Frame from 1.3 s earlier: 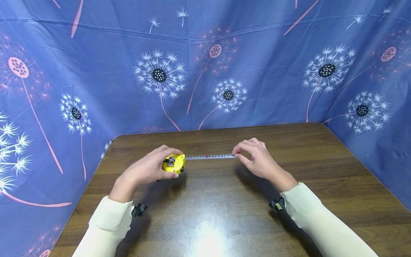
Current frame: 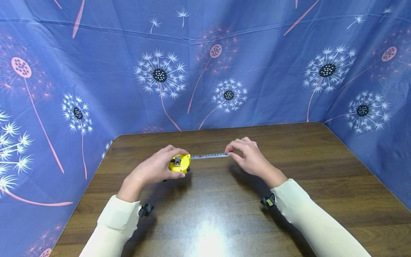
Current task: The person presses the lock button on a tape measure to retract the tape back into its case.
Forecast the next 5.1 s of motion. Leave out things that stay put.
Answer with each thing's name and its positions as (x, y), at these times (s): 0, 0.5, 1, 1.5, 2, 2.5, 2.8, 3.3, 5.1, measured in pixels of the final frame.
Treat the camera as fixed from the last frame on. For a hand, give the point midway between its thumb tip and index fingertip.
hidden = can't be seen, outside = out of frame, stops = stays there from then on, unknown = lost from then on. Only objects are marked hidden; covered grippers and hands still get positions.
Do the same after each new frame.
yellow tape measure: (180, 163) (184, 164) (185, 164) (186, 164) (186, 164) (188, 164) (189, 164) (190, 165) (194, 166)
left hand: (189, 167) (193, 167) (194, 167) (195, 167) (194, 167) (195, 168) stops
right hand: (231, 155) (227, 156) (226, 156) (223, 157) (221, 157) (218, 158) (217, 158) (215, 158) (210, 160)

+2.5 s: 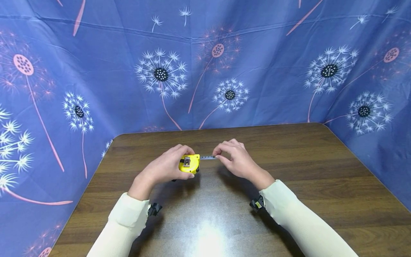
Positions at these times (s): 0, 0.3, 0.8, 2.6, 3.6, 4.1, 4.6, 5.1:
yellow tape measure: (189, 163) (190, 163) (191, 164) (195, 165) (190, 165) (188, 166) (182, 168) (175, 175)
right hand: (219, 158) (218, 157) (216, 158) (211, 160) (213, 157) (222, 158) (241, 158) (254, 160)

